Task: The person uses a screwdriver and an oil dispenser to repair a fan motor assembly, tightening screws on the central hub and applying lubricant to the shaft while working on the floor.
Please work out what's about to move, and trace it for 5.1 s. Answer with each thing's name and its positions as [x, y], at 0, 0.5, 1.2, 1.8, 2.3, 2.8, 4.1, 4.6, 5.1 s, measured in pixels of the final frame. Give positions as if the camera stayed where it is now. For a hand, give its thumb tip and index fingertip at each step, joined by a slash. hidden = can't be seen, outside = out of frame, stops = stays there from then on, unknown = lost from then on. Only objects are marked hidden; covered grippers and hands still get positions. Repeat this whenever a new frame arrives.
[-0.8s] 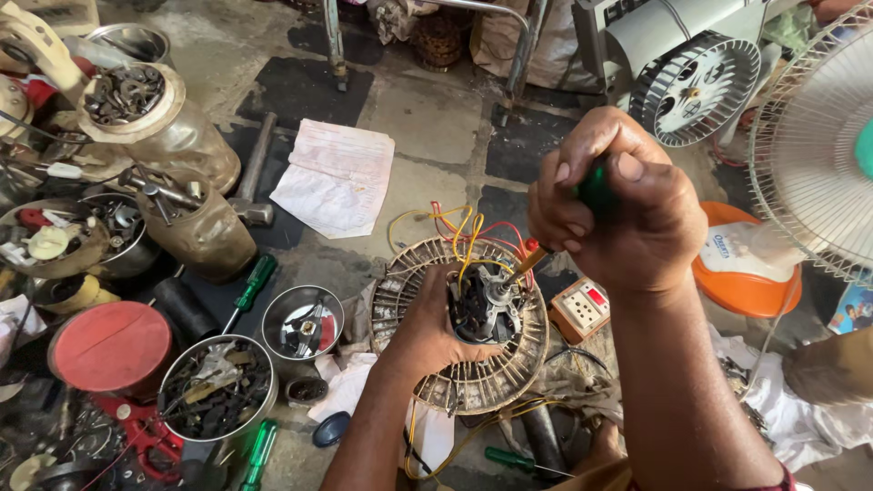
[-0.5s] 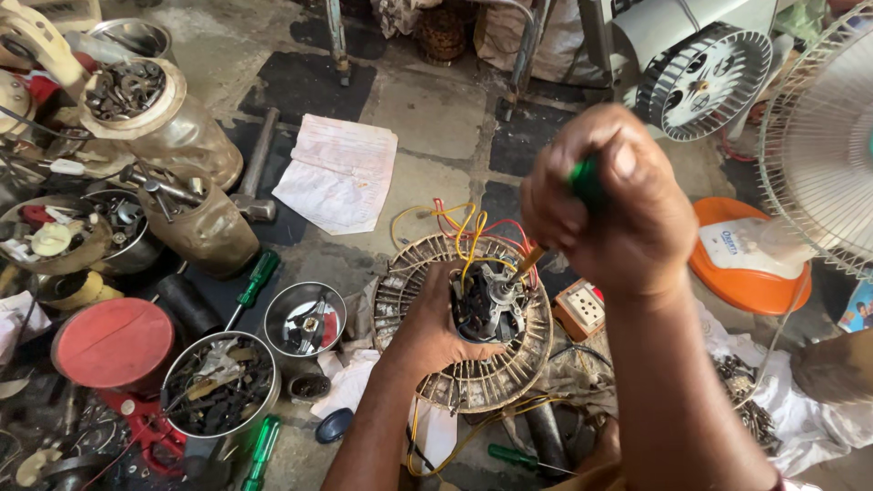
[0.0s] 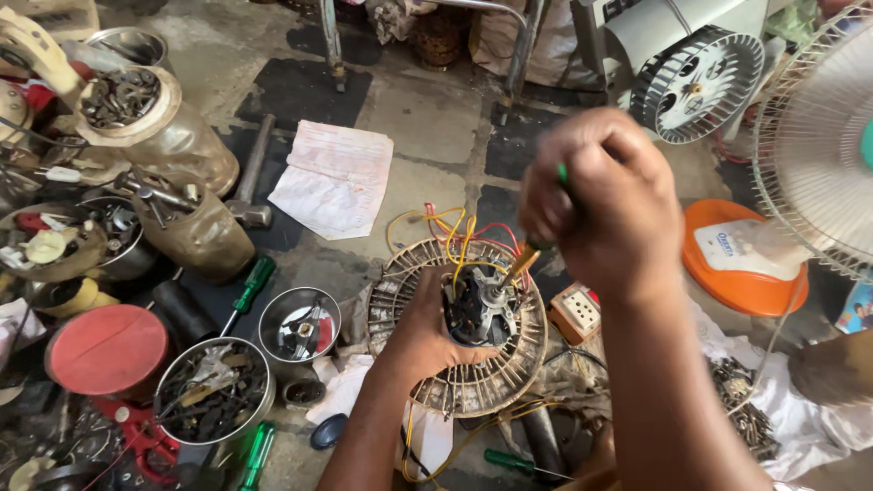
fan motor with wires: [480, 306] [481, 306] [478, 304] [481, 303] [459, 277] [412, 311] [447, 290] [475, 298] [477, 298]
green-handled screwdriver with yellow shaft: hidden [555, 243] [527, 257] [539, 261] [802, 270] outside outside [489, 477] [698, 323]
left hand: [493, 356]/[468, 270] [494, 356]/[470, 271] [494, 355]/[461, 268] [496, 354]/[465, 266] [491, 326]/[453, 253] [386, 320]/[419, 295] [493, 320]/[450, 279] [508, 334]/[458, 269] [502, 334]/[459, 271]
right hand: [579, 158]/[539, 162] [557, 231]/[572, 153] [549, 235]/[549, 154] [558, 233]/[564, 155] [750, 218]/[817, 151] [514, 359]/[503, 320] [514, 406]/[520, 391] [477, 466]/[463, 450] [655, 251]/[719, 180]

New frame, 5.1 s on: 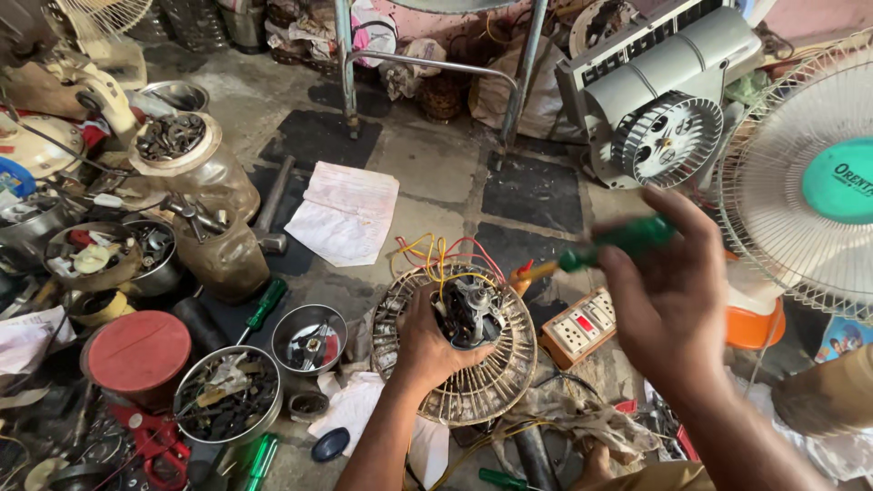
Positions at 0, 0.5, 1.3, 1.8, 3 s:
green-handled screwdriver with yellow shaft: [587, 255] [509, 234] [482, 245] [504, 244] [518, 266]
left hand: [490, 346]/[452, 287] [485, 346]/[448, 284] [484, 346]/[446, 283] [474, 321]/[413, 261] [495, 299]/[476, 290]
right hand: [609, 257]/[650, 197] [533, 235]/[556, 166] [508, 248]/[501, 187] [537, 243]/[502, 190] [531, 254]/[502, 215]

